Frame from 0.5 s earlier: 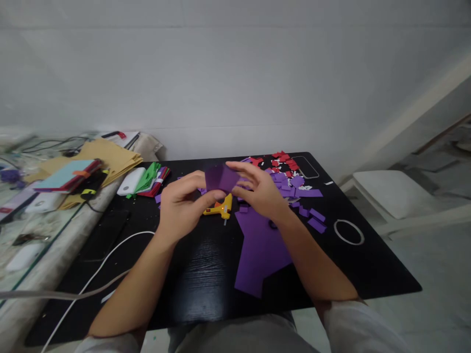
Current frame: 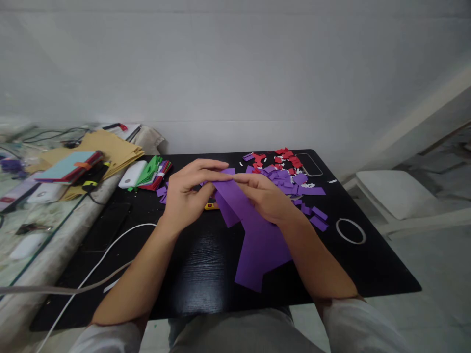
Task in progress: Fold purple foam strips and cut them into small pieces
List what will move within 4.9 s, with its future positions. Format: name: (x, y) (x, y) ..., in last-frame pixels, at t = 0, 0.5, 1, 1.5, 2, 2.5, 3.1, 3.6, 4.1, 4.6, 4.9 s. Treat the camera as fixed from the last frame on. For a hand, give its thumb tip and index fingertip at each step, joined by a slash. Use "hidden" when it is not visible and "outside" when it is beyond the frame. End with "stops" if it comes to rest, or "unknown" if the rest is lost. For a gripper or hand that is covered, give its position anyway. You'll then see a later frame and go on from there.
long purple foam strip: (230, 197) (231, 194) (221, 191) (226, 184) (225, 180) (226, 179) (229, 178) (231, 179) (238, 175) (238, 173) (240, 171)
left hand: (216, 178)/(231, 178) (222, 177)/(225, 162) (210, 173)/(221, 166) (219, 187)/(226, 163) (218, 176)/(211, 172) (220, 179)/(221, 171) (223, 178)/(226, 169) (226, 182)/(227, 173) (222, 181)/(213, 188) (223, 182)/(214, 183) (219, 177)/(212, 171)
right hand: (227, 183)/(217, 187) (226, 188)/(218, 179) (219, 191)/(217, 191) (231, 181)/(223, 183) (231, 178)/(238, 169) (233, 178)/(240, 164) (239, 171)/(242, 165) (241, 172)/(243, 165) (256, 161)/(259, 155) (258, 161)/(262, 156) (261, 160)/(266, 155)

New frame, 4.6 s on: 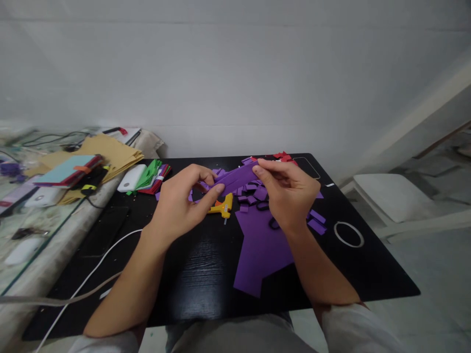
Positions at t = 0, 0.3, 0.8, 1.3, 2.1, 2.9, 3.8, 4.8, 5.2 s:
long purple foam strip: (236, 177) (238, 175) (240, 173) (236, 176) (225, 190) (229, 200) (206, 180) (212, 177) (225, 214)
left hand: (221, 187)/(213, 188) (217, 181)/(210, 175) (220, 180)/(217, 181) (219, 183)/(217, 183) (224, 182)/(222, 187) (223, 182)/(224, 174) (186, 160)/(184, 159) (185, 160)/(181, 160) (207, 212)/(205, 215)
right hand: (256, 166)/(259, 161) (258, 164)/(263, 160) (263, 161)/(267, 158) (256, 164)/(260, 159) (233, 178)/(238, 175) (224, 191)/(228, 189) (226, 189)/(230, 190) (229, 182)/(233, 181) (242, 210)/(245, 212)

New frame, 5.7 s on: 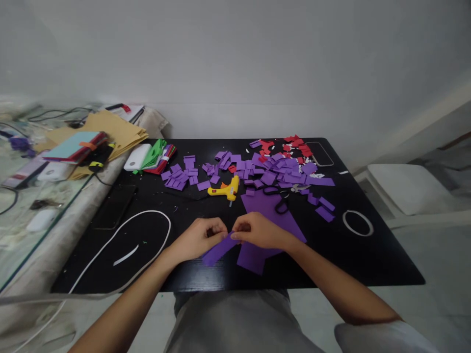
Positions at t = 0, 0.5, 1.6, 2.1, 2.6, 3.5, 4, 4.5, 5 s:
long purple foam strip: (219, 250) (235, 254) (237, 249) (232, 244) (236, 244) (236, 233) (231, 231) stops
left hand: (229, 234)/(227, 239) (231, 231)/(229, 235) (231, 232)/(230, 235) (228, 228)/(227, 230) (229, 226)/(227, 229) (228, 220)/(230, 217) (227, 221)/(232, 211) stops
right hand: (231, 237)/(231, 239) (231, 237)/(233, 237) (235, 232)/(235, 231) (237, 223)/(240, 224) (230, 229)/(232, 231) (233, 218)/(235, 220) (236, 217)/(232, 211) (241, 224)/(234, 211) (238, 218)/(234, 212)

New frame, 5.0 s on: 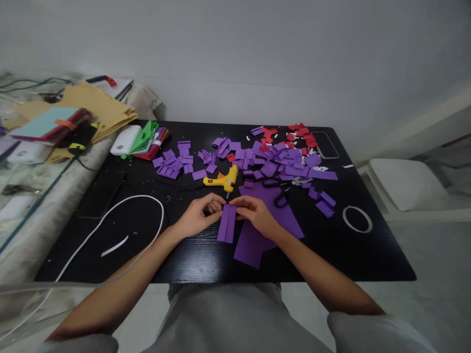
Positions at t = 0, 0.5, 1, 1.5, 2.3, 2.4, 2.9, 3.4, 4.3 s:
small folded purple foam piece: hidden hidden hidden (182, 159) (233, 203) (233, 203) (230, 206) stops
left hand: (224, 213)/(226, 205) (199, 187)/(200, 182) (191, 163)/(188, 153) (190, 159)/(184, 152) (229, 205)/(231, 201) (229, 204)/(230, 203) (230, 208)/(227, 203) (227, 207)/(229, 202) (228, 204)/(227, 202)

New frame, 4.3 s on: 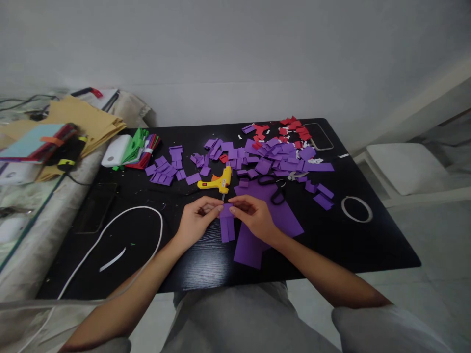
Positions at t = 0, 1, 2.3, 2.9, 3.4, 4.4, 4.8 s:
left hand: (223, 207)/(223, 205) (223, 204)/(221, 202) (225, 207)/(224, 202) (225, 208)/(223, 205) (220, 213)/(221, 208) (219, 218)/(224, 216) (220, 217)/(223, 217)
right hand: (229, 210)/(228, 202) (229, 210)/(227, 201) (229, 220)/(228, 202) (232, 213)/(225, 214) (229, 209)/(229, 209) (233, 214)/(226, 214) (230, 214)/(226, 213)

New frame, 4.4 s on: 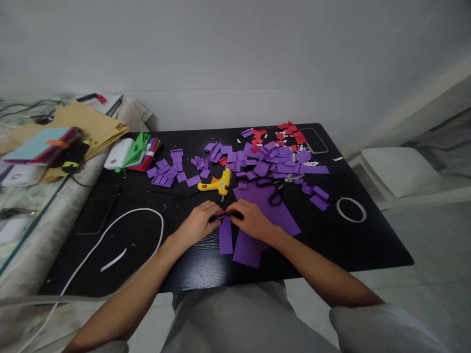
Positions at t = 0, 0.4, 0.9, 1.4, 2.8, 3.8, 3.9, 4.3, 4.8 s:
long purple foam strip: (226, 233) (228, 233) (227, 222) (231, 213) (229, 220) (221, 217) (222, 217) (221, 217) (222, 229)
left hand: (219, 219)/(223, 217) (219, 218)/(222, 218) (225, 217)/(224, 212) (226, 210)/(221, 207) (225, 210)/(221, 209) (224, 208)/(221, 207) (223, 207)/(221, 207) (224, 207)/(220, 207) (224, 213)/(226, 213)
right hand: (232, 216)/(226, 215) (229, 215)/(226, 214) (226, 212)/(226, 208) (229, 207)/(231, 202) (227, 210)/(229, 206) (229, 206)/(227, 205) (229, 207)/(227, 206) (230, 206)/(227, 205) (229, 214)/(225, 209)

